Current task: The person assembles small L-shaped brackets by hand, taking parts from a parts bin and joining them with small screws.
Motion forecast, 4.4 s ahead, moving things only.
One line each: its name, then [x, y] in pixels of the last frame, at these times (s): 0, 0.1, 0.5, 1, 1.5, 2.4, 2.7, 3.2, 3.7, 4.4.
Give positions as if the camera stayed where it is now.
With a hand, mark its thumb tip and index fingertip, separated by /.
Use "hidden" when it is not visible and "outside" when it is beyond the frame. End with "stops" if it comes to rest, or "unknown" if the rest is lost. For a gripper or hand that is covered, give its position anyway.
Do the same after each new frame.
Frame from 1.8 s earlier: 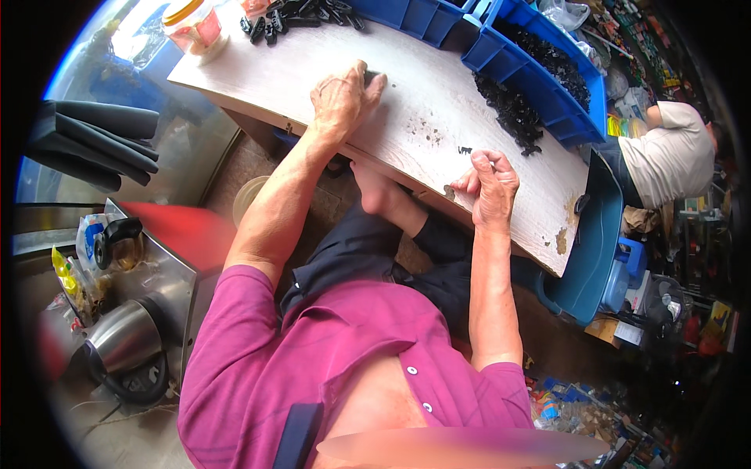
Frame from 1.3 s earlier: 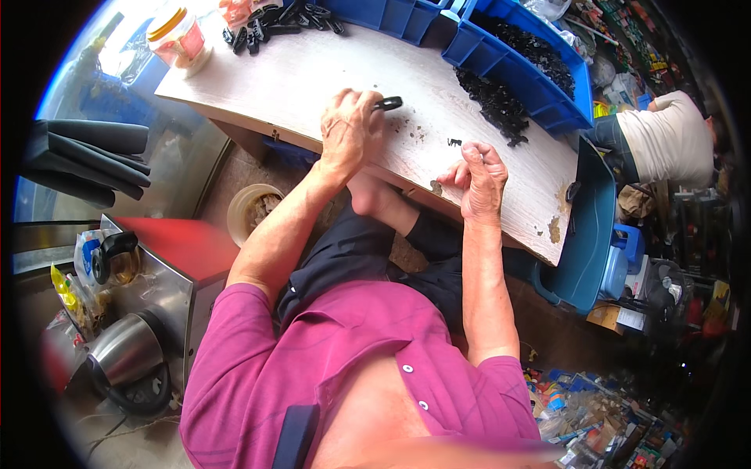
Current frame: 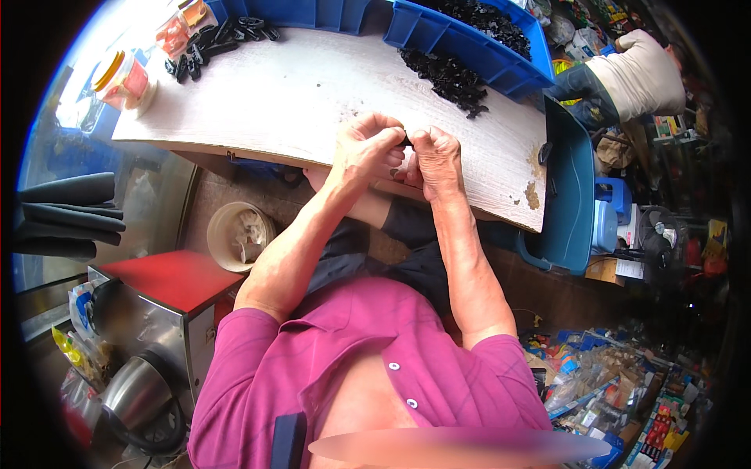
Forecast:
black oblong plastic housing: [405, 140] [407, 139] [478, 143] hidden hidden hidden hidden hidden hidden hidden
black oblong plastic housing: hidden hidden hidden hidden hidden hidden hidden [283, 79] [318, 90] [370, 110]
left hand: [399, 129]/[399, 130] [400, 130]/[401, 129] [431, 105]/[439, 91] [433, 104]/[436, 99] [453, 124]/[454, 130] [314, 83]/[304, 68] [210, 66]/[205, 58] [270, 96]/[285, 62] [312, 99]/[313, 84] [357, 125]/[356, 112]
right hand: [410, 130]/[410, 146] [414, 130]/[415, 146] [495, 139]/[490, 157] [530, 155]/[526, 161] [462, 127]/[459, 126] [447, 133]/[446, 134] [441, 128]/[439, 127] [440, 133]/[440, 130] [442, 132]/[440, 131] [456, 131]/[452, 130]

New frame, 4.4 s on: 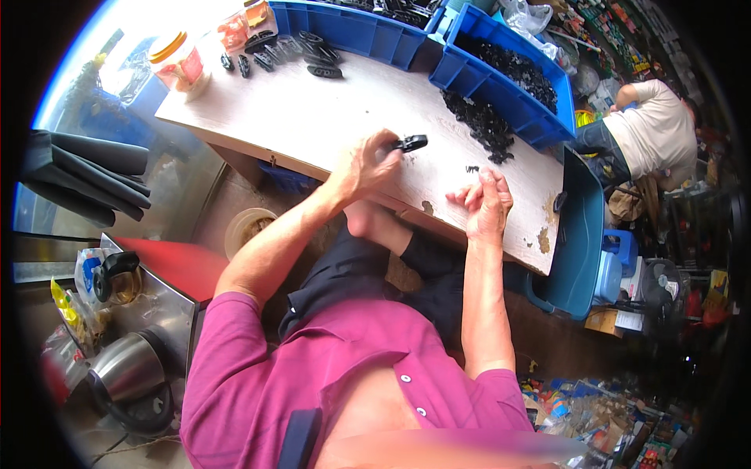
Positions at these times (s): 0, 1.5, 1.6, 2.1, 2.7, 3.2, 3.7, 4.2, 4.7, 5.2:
black oblong plastic housing: [410, 143] [459, 178] [457, 177] [458, 177] [456, 174] [454, 176] [545, 199] hidden hidden hidden
small black bracket piece: hidden hidden hidden hidden hidden hidden hidden [477, 148] [474, 170] [477, 173]
left hand: [397, 155]/[396, 143] [461, 165]/[457, 168] [459, 162]/[454, 165] [460, 163]/[458, 166] [457, 162]/[455, 162] [453, 166]/[452, 165] [468, 138]/[470, 128] [467, 155]/[467, 151] [463, 179]/[467, 173] [324, 80]/[321, 65]
right hand: [484, 172]/[480, 171] [470, 173]/[471, 170] [470, 172]/[470, 170] [470, 173]/[470, 171] [470, 170]/[469, 169] [467, 169]/[461, 179] [557, 205]/[543, 213] [515, 182]/[510, 183] [482, 174]/[481, 173] [488, 174]/[484, 178]

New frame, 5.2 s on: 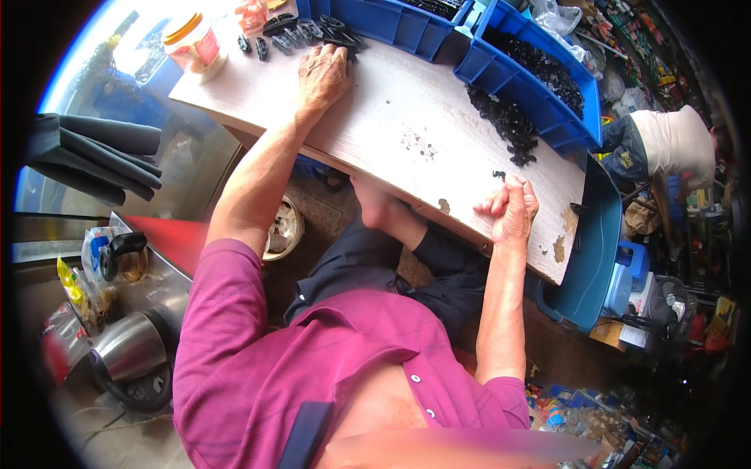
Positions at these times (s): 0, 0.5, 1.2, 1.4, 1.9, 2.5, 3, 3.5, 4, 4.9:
black oblong plastic housing: [353, 66] [358, 76] [466, 169] [466, 167] [474, 169] [502, 184] hidden hidden hidden hidden
left hand: [346, 66]/[344, 50] [361, 84]/[354, 73] [476, 183]/[475, 168] [477, 179]/[479, 166] [468, 159]/[469, 162] [489, 157]/[487, 148] [506, 162]/[510, 158] [505, 171]/[504, 176] [505, 164]/[501, 171] [467, 130]/[459, 115]
right hand: [510, 177]/[506, 181] [516, 177]/[511, 179] [493, 165]/[494, 162] [488, 168]/[489, 167] [484, 164]/[480, 169] [518, 184]/[511, 202] [571, 212]/[561, 223] [513, 175]/[510, 175] [512, 172]/[506, 168] [511, 181]/[510, 177]

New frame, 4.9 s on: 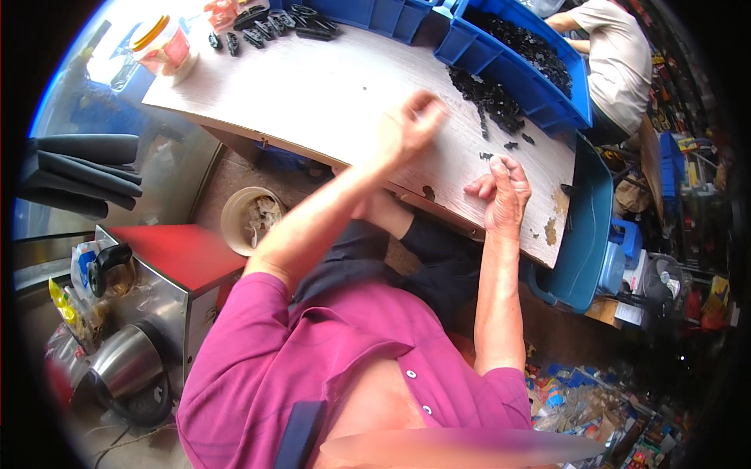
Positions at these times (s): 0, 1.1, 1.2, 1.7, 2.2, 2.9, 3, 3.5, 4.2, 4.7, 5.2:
black oblong plastic housing: [313, 34] [340, 83] [336, 82] [406, 123] [460, 154] [460, 165] [461, 164] [562, 188] hidden hidden hidden
small black bracket piece: hidden hidden hidden hidden hidden hidden hidden hidden [484, 140] [479, 157] [475, 161]
left hand: [444, 112]/[434, 96] [336, 91]/[342, 75] [334, 86]/[334, 72] [406, 128]/[403, 114] [472, 165]/[472, 155] [454, 150]/[454, 149] [460, 150]/[458, 150] [474, 130]/[484, 125] [477, 143]/[480, 134] [474, 156]/[473, 158] [470, 155]/[469, 159]

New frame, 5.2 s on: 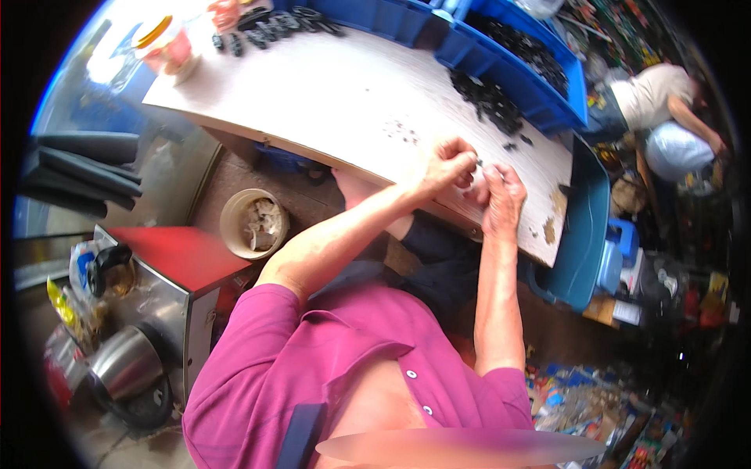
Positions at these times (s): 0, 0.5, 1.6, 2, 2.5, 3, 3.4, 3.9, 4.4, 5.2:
black oblong plastic housing: hidden hidden [397, 60] [401, 75] [416, 106] [477, 164] [482, 169] [481, 169] [543, 188] hidden
left hand: [474, 158]/[473, 161] [306, 32]/[317, 7] [386, 84]/[397, 63] [394, 79]/[389, 67] [417, 113]/[415, 103] [480, 173]/[484, 160] [484, 162]/[482, 161] [479, 159]/[478, 160] [501, 152]/[507, 145] [508, 179]/[505, 179]
right hand: [486, 166]/[487, 164] [496, 166]/[493, 168] [496, 164]/[492, 168] [496, 166]/[494, 166] [499, 166]/[495, 164] [499, 168]/[497, 167] [495, 167]/[494, 166] [489, 163]/[484, 175] [558, 195]/[546, 205] [515, 178]/[513, 175]

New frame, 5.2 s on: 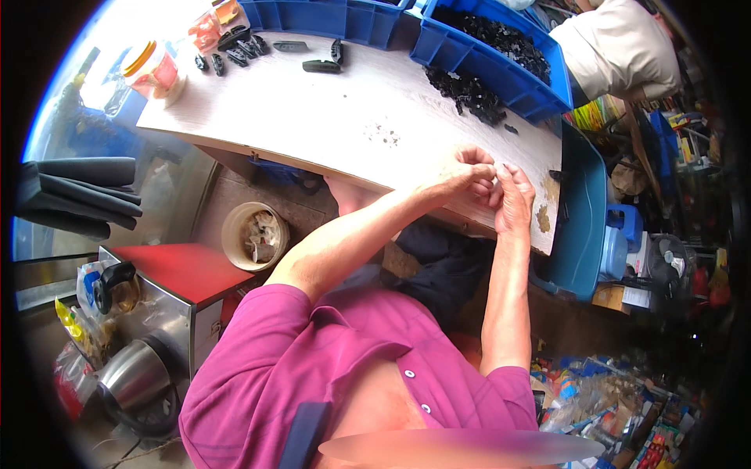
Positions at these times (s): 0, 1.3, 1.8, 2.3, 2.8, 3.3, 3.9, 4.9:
black oblong plastic housing: [322, 67] [353, 90] [427, 144] [446, 156] [449, 155] [456, 158] hidden hidden
left hand: [492, 168]/[489, 168] [345, 96]/[337, 87] [423, 152]/[420, 137] [449, 158]/[450, 150] [442, 145]/[442, 145] [447, 155]/[448, 152] [445, 113]/[457, 105] [467, 146]/[473, 144]
right hand: [499, 167]/[498, 164] [490, 163]/[489, 165] [483, 153]/[479, 151] [467, 155]/[469, 153] [461, 152]/[454, 164] [471, 153]/[465, 169] [562, 185]/[550, 190] [474, 146]/[474, 148]

